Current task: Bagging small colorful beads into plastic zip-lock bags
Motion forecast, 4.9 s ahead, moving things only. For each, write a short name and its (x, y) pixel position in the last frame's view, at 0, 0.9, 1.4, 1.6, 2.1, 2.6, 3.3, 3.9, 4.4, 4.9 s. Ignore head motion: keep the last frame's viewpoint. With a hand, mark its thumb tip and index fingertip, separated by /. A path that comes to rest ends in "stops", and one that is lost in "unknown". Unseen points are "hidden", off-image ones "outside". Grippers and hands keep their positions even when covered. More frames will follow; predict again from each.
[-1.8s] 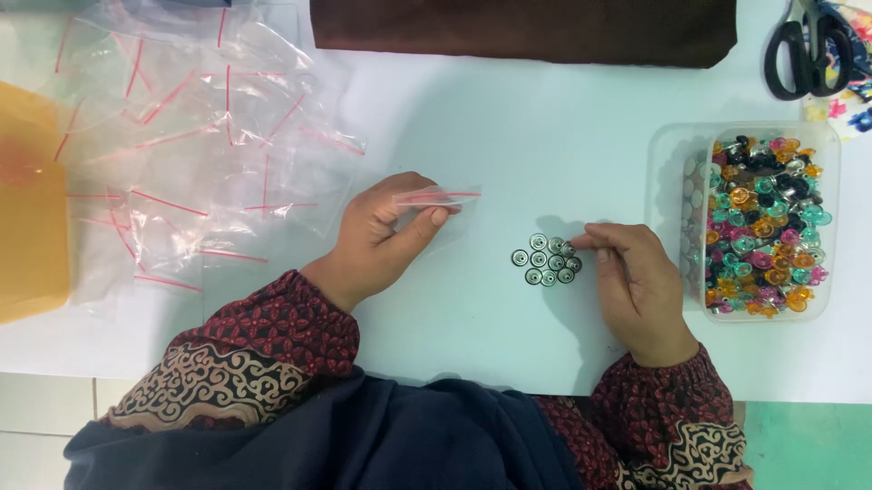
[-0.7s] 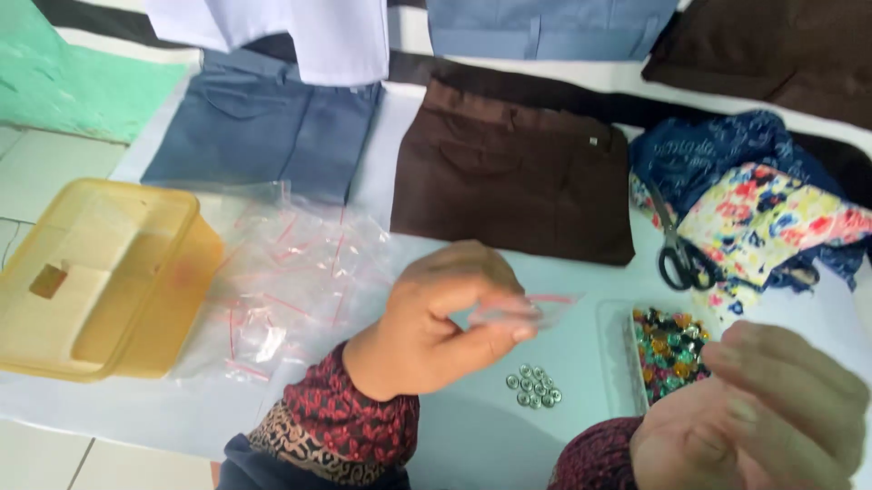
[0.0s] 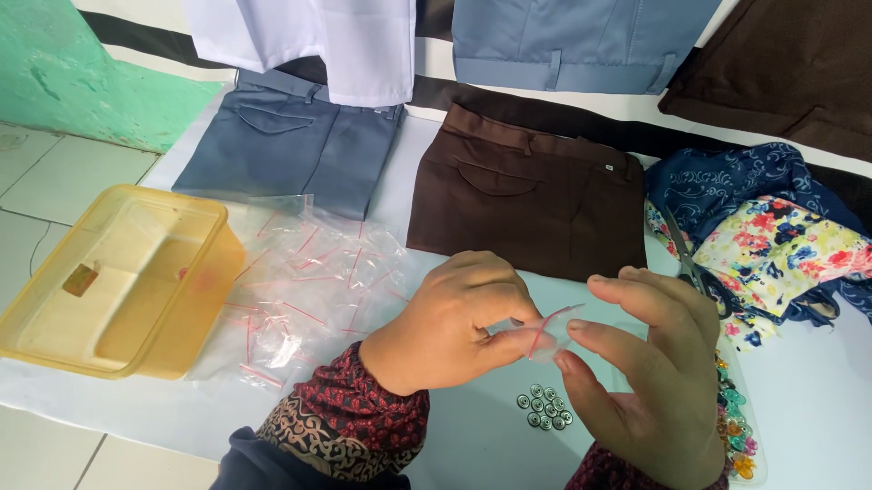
small clear zip-lock bag with red seal: (542, 335) (583, 297) (576, 273) (583, 292) (576, 320) (574, 377) (577, 391) (547, 350) (569, 373) (578, 404)
left hand: (546, 327)/(530, 326) (523, 293)/(518, 300) (551, 310)/(544, 249) (578, 327)/(578, 264) (564, 329)/(576, 282) (572, 395)/(582, 339) (552, 397)/(571, 361) (535, 385)/(559, 316) (552, 404)/(579, 348) (555, 438)/(591, 388)
right hand: (567, 343)/(576, 332) (627, 296)/(637, 321) (587, 285)/(612, 315) (560, 299)/(579, 316) (546, 327)/(569, 328) (577, 422)/(580, 392) (616, 420)/(611, 421) (581, 431)/(583, 423) (562, 430)/(571, 434) (613, 411)/(624, 405)

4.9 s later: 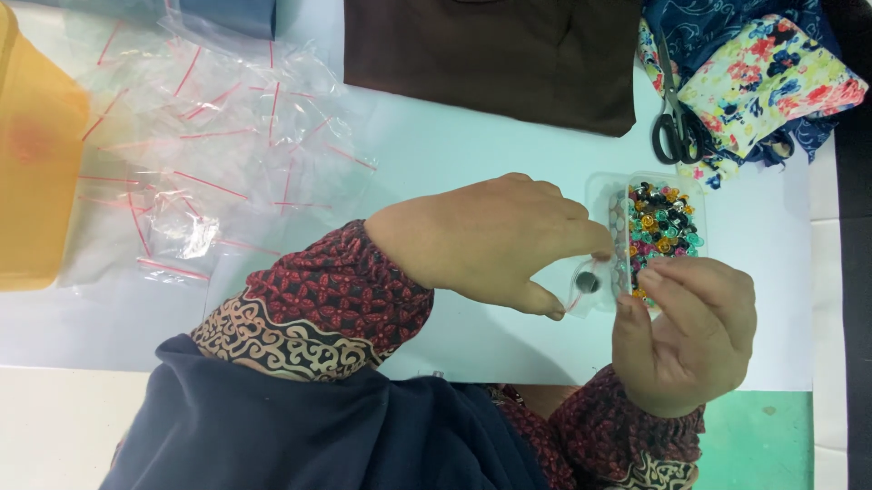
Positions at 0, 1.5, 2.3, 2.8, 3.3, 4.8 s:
small clear zip-lock bag with red seal: (586, 279) (580, 235) (561, 267) (562, 270) (554, 230) (551, 242)
left hand: (558, 316)/(602, 260) (552, 260)/(600, 210) (540, 293)/(606, 243) (540, 304)/(589, 250) (528, 254)/(579, 200) (539, 268)/(568, 220)
right hand: (632, 286)/(648, 279) (615, 269)/(625, 256) (560, 277)/(567, 257) (615, 276)/(635, 270) (557, 246)/(565, 229) (518, 290)/(517, 281)

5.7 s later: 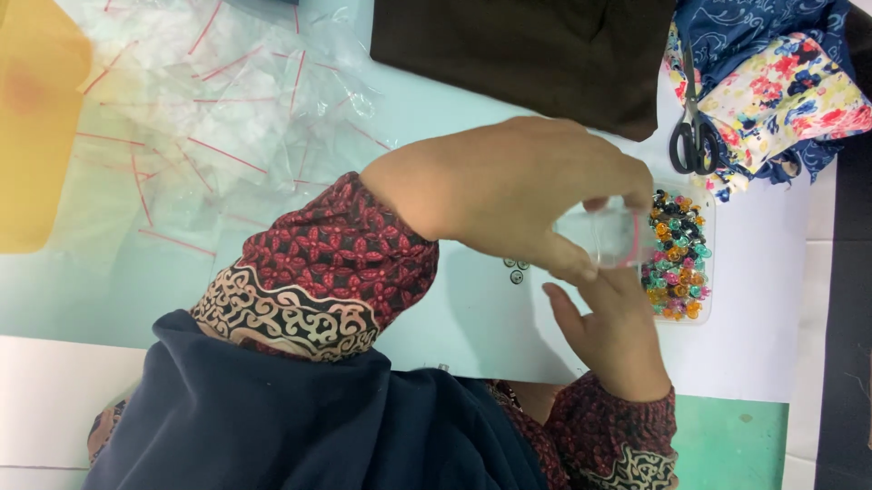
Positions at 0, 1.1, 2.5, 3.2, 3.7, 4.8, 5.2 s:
small clear zip-lock bag with red seal: (610, 238) (605, 222) (592, 253) (578, 227) (578, 210) (612, 232) (615, 206)
left hand: (595, 272)/(627, 230) (572, 238)/(610, 202) (561, 267)/(599, 242) (547, 233)/(577, 205) (548, 225)/(586, 188) (589, 264)/(639, 207) (610, 235)/(628, 178)
right hand: (555, 287)/(564, 267) (643, 265)/(644, 260) (560, 277)/(563, 250) (645, 251)/(650, 250) (543, 267)/(548, 248) (718, 262)/(719, 265) (644, 258)/(670, 218)

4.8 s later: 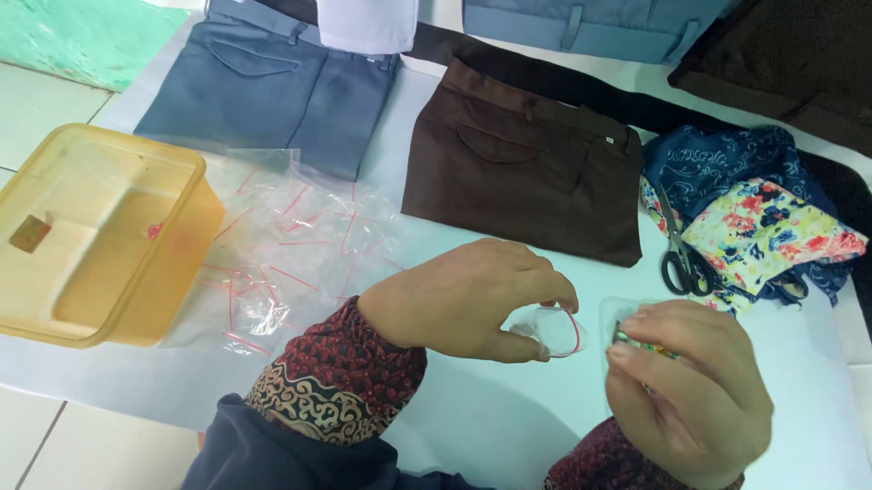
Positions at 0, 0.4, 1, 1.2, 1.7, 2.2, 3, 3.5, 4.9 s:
small clear zip-lock bag with red seal: (553, 331) (556, 312) (575, 311) (583, 327) (583, 298) (572, 285) (584, 257) (599, 238) (593, 238)
left hand: (540, 356)/(569, 312) (556, 334)/(563, 292) (558, 352)/(586, 286) (566, 328)/(583, 296) (571, 286)/(554, 283) (564, 265)/(547, 267) (573, 264)/(566, 256) (575, 278)/(576, 235) (567, 277)/(571, 228)
right hand: (620, 350)/(619, 352) (576, 350)/(583, 319) (611, 326)/(598, 330) (633, 337)/(612, 341) (616, 326)/(627, 292) (588, 307)/(591, 267) (559, 308)/(596, 242) (583, 283)/(604, 234) (579, 281)/(603, 240)

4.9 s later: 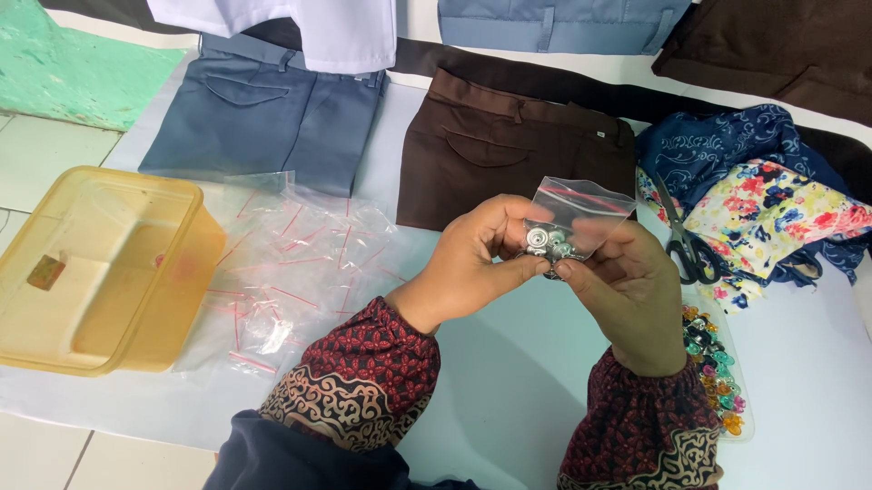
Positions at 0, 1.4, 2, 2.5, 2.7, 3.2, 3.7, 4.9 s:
small clear zip-lock bag with red seal: (572, 227) (559, 257) (559, 254) (558, 254) (572, 255) (425, 301) (138, 206) (227, 215)
left hand: (549, 267)/(549, 218) (537, 243)/(538, 233) (541, 239)/(540, 239) (532, 238)/(528, 254) (534, 248)/(541, 247) (349, 325)/(358, 315) (25, 198)/(40, 200) (470, 469)/(481, 440)
right hand: (564, 270)/(584, 229) (577, 251)/(582, 244) (594, 241)/(579, 249) (599, 237)/(595, 240) (609, 238)/(610, 241) (437, 275)/(437, 274) (106, 193)/(107, 196) (483, 403)/(482, 400)

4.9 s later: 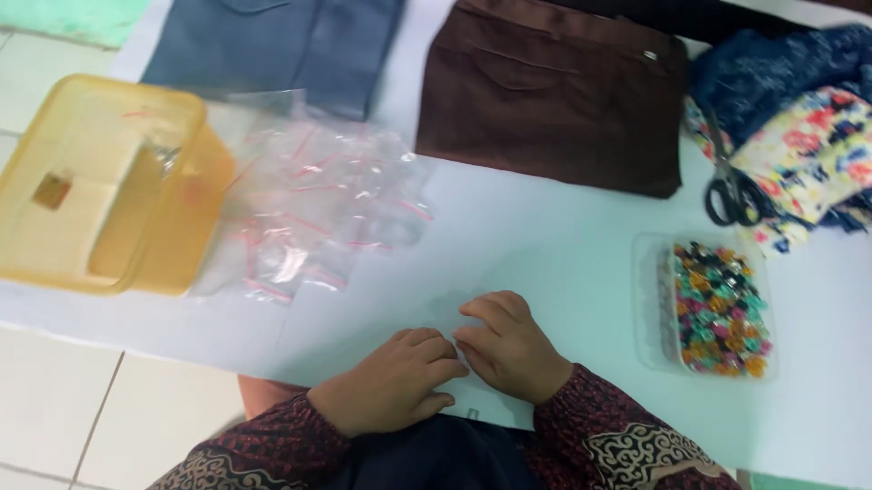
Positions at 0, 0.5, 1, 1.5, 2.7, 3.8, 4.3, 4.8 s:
left hand: (450, 403)/(461, 376) (604, 383)/(596, 373) (618, 376)/(659, 340) (612, 364)/(663, 336) (518, 303)/(522, 299) (644, 285)/(639, 297) (560, 300)/(572, 301) (531, 287)/(537, 284)
right hand: (462, 340)/(460, 338) (625, 354)/(621, 345) (751, 331)/(753, 311) (708, 306)/(701, 289) (542, 307)/(546, 316) (693, 329)/(695, 317) (668, 338)/(663, 324) (564, 318)/(561, 311)

